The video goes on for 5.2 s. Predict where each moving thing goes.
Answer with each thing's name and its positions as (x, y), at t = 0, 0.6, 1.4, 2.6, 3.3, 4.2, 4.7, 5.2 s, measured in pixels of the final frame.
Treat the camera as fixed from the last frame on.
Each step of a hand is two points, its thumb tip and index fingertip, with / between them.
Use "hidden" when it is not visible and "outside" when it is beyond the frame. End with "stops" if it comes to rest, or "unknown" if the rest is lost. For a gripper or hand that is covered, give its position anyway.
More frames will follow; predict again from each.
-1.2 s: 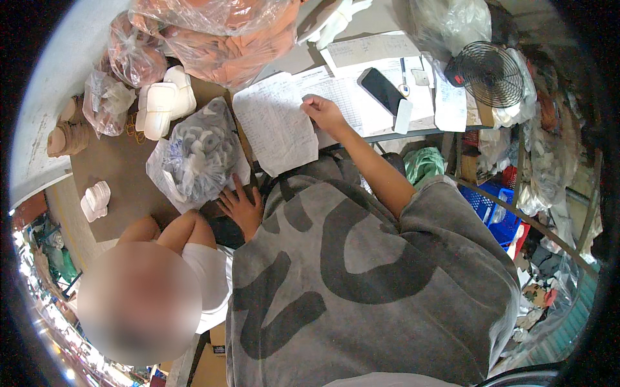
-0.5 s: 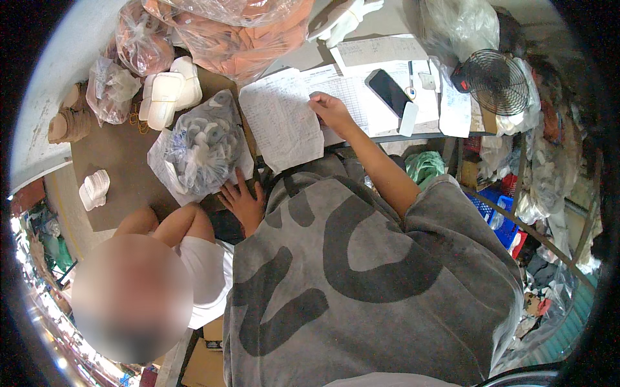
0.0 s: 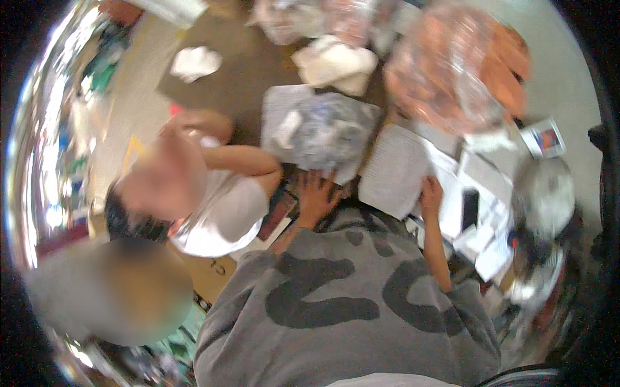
left hand: (337, 191)/(333, 170) (342, 198)/(335, 174) (335, 190)/(325, 178) (333, 173)/(327, 167) (324, 173)/(319, 166) (334, 186)/(326, 181) (329, 184)/(321, 178) (320, 183)/(312, 177)
right hand: (424, 177)/(422, 177) (428, 187)/(427, 186) (430, 188)/(432, 183) (402, 237)/(400, 239) (447, 238)/(458, 226) (478, 194)/(482, 188) (479, 199)/(487, 187) (469, 215)/(480, 204)

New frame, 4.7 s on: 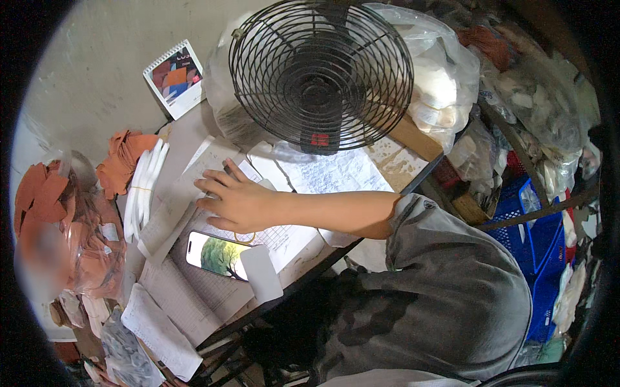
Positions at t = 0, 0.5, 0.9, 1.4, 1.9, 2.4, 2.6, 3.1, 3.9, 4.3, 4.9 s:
left hand: (173, 380)/(166, 382) (174, 383)/(166, 385) (178, 381)/(168, 383) (177, 375)/(165, 378) (176, 375)/(166, 378) (176, 375)/(166, 379) (176, 376)/(166, 379) (176, 376)/(167, 379) (178, 375)/(168, 378) (177, 373)/(167, 377) outside
right hand: (214, 225)/(203, 203) (221, 257)/(201, 236) (225, 236)/(201, 225) (224, 220)/(212, 213) (229, 233)/(215, 233) (228, 221)/(218, 219) (229, 228)/(220, 226) (229, 226)/(218, 225) (229, 214)/(224, 210) (228, 210)/(222, 207) (219, 207)/(207, 209)

